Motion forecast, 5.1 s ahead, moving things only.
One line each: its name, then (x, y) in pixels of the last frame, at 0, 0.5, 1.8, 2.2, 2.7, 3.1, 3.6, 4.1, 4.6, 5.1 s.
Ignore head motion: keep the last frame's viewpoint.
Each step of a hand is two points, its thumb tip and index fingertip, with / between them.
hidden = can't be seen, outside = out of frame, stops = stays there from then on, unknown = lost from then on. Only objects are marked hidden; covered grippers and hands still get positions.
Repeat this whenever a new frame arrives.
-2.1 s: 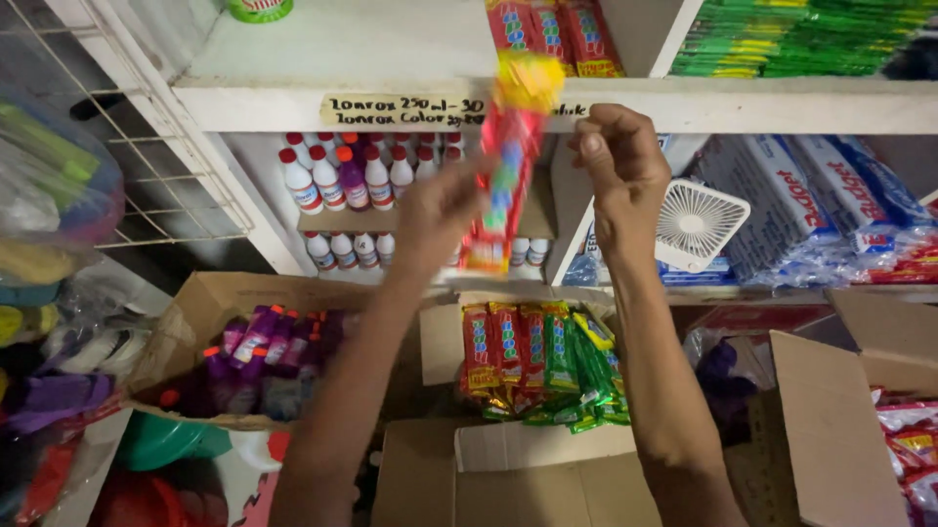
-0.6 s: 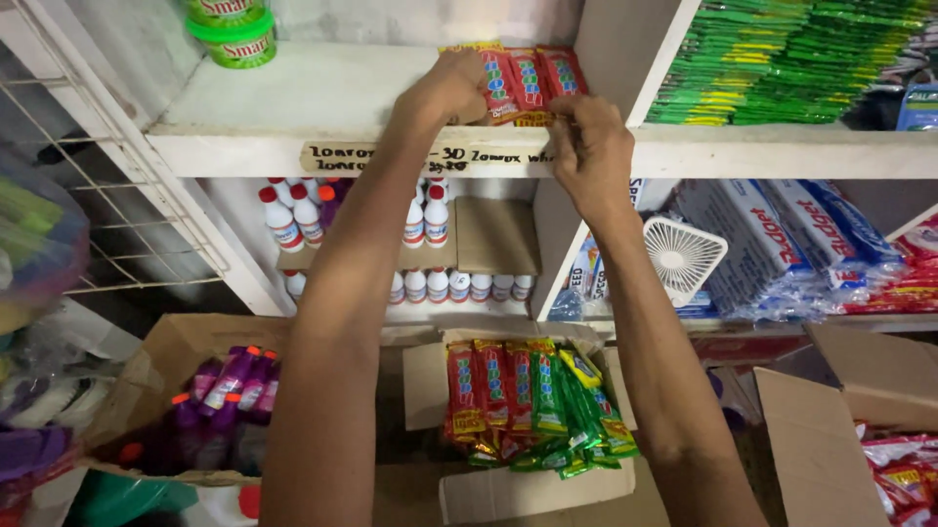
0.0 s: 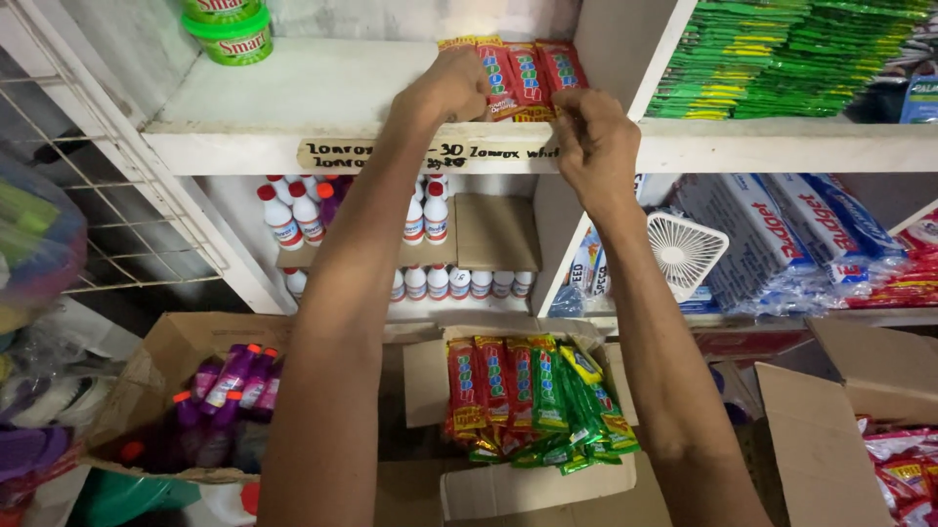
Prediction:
bunch of red Hapee toothpaste sachets: (465, 382) (465, 382) (465, 382) (480, 395) (479, 398) (479, 398) (475, 395) (483, 403) (481, 430) (485, 438)
left hand: (481, 113)/(487, 104) (491, 68)/(502, 53) (488, 444)/(483, 412) (475, 449)/(483, 416) (481, 440)/(467, 411) (477, 443)/(479, 425) (483, 434)/(479, 429) (470, 418)/(483, 419) (488, 420)/(483, 391) (503, 424)/(494, 401)
right hand: (564, 117)/(560, 100) (567, 121)/(562, 102) (553, 388)/(553, 388) (506, 439)/(504, 415) (514, 418)/(509, 411) (516, 405)/(521, 412) (495, 445)/(498, 421) (503, 409)/(516, 419) (533, 505)/(514, 490) (522, 462)/(529, 438)

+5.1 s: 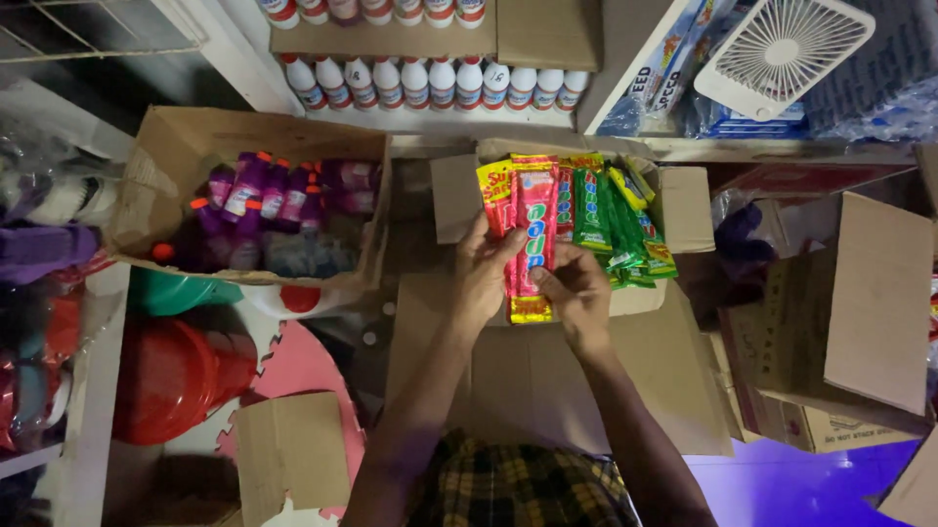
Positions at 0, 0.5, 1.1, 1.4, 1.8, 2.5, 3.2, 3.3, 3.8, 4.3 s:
bunch of red Hapee toothpaste sachets: (525, 239) (541, 235) (528, 266) (523, 233) (528, 214) (509, 153) outside outside outside outside
left hand: (522, 234)/(514, 209) (502, 215)/(511, 191) (509, 219)/(544, 218) (524, 216)/(524, 187) (521, 193)/(526, 161) (538, 175)/(488, 109) outside outside outside outside
right hand: (538, 273)/(549, 250) (590, 266)/(604, 239) (562, 255)/(521, 230) (551, 236)/(567, 199) (525, 313)/(563, 241) (535, 255)/(564, 202) (633, 5)/outside outside outside outside

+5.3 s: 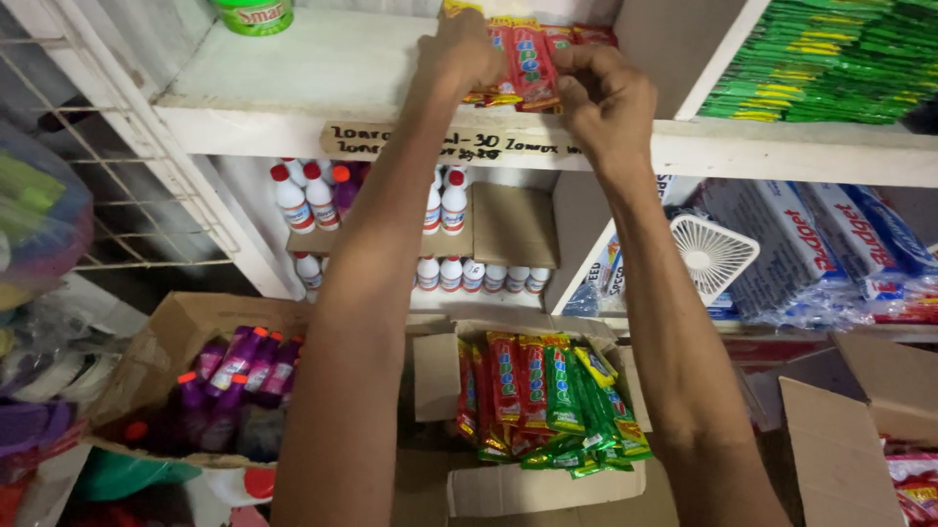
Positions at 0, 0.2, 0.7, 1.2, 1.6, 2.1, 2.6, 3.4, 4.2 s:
bunch of red Hapee toothpaste sachets: (510, 62) (507, 63) (506, 66) (478, 135) stops
bunch of red Hapee toothpaste sachets: (504, 375) (504, 375) (504, 375) (504, 375) (504, 375) (504, 375) (502, 393) stops
left hand: (502, 65)/(477, 36) (508, 69)/(478, 33) (476, 34)/(462, 26) (499, 248)/(498, 208) (481, 474)/(477, 438) (480, 466)/(476, 431) (477, 458)/(477, 427) (496, 406)/(494, 405) (507, 441)/(500, 414)
right hand: (565, 80)/(558, 62) (567, 80)/(560, 63) (570, 82)/(564, 65) (582, 176)/(581, 168) (503, 422)/(510, 405) (512, 472)/(508, 435) (519, 461)/(509, 438) (528, 442)/(511, 426) (521, 457)/(527, 428)

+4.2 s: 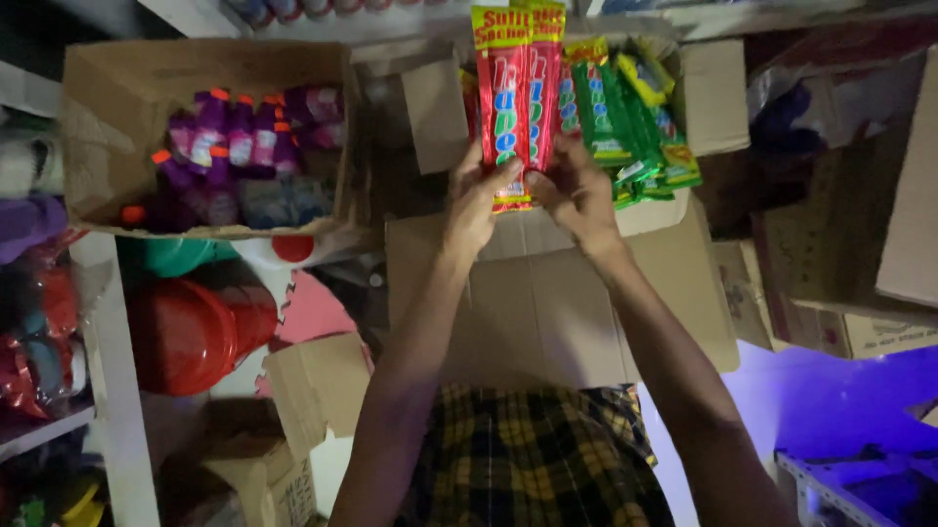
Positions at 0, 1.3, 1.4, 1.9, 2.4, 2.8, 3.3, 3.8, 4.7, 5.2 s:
bunch of red Hapee toothpaste sachets: (519, 105) outside outside hidden hidden hidden outside outside outside outside
left hand: (516, 162)/(508, 130) outside outside unknown
right hand: (532, 177)/(540, 143) outside outside unknown

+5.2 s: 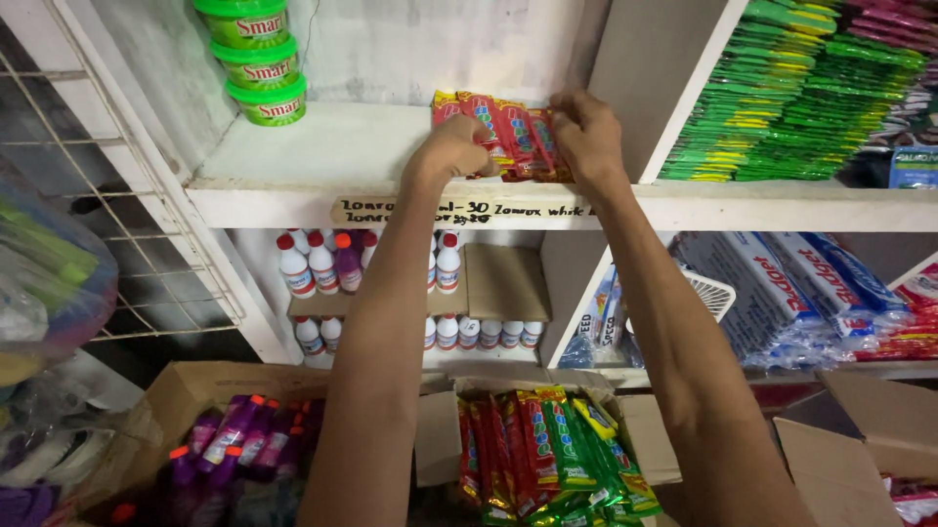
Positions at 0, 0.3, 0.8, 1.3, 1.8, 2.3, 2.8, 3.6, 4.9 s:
bunch of red Hapee toothpaste sachets: (495, 446) (495, 446) (495, 446) (495, 446) (495, 446) (494, 448) (494, 450) (496, 463) (522, 499)
left hand: (493, 172)/(482, 138) (500, 147)/(485, 142) (448, 162)/(433, 126) (480, 497)/(474, 470) outside/(497, 489) (499, 505)/(490, 489) (496, 502)/(492, 496) (487, 496)/(494, 511) outside/(513, 486)
right hand: (557, 116)/(552, 103) (569, 118)/(558, 106) (608, 184)/(600, 169) (603, 413)/(596, 414) outside/(531, 495) (501, 525)/(513, 484) (501, 518)/(504, 487) (526, 514)/(519, 504) (543, 504)/(556, 459)

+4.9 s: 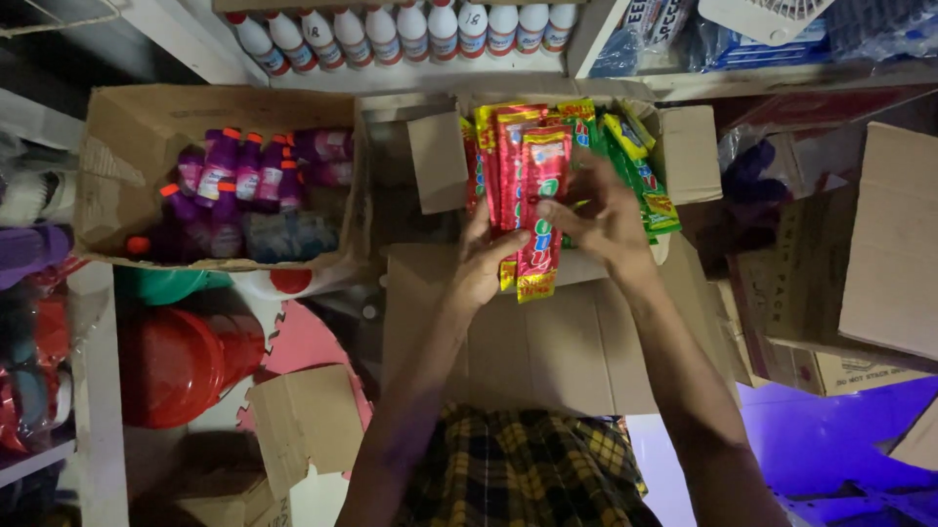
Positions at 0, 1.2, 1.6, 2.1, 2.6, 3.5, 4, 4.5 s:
bunch of red Hapee toothpaste sachets: (523, 201) (545, 202) (539, 201) (542, 199) (548, 147) outside outside outside
left hand: (527, 235)/(517, 189) (538, 244)/(528, 208) (546, 246)/(531, 197) (526, 233)/(527, 180) (528, 169)/(522, 124) (552, 42)/outside outside outside
right hand: (546, 206)/(568, 160) (594, 172)/(594, 166) (574, 176)/(578, 167) (588, 166)/(586, 148) (633, 154)/(645, 138) (636, 10)/outside outside outside

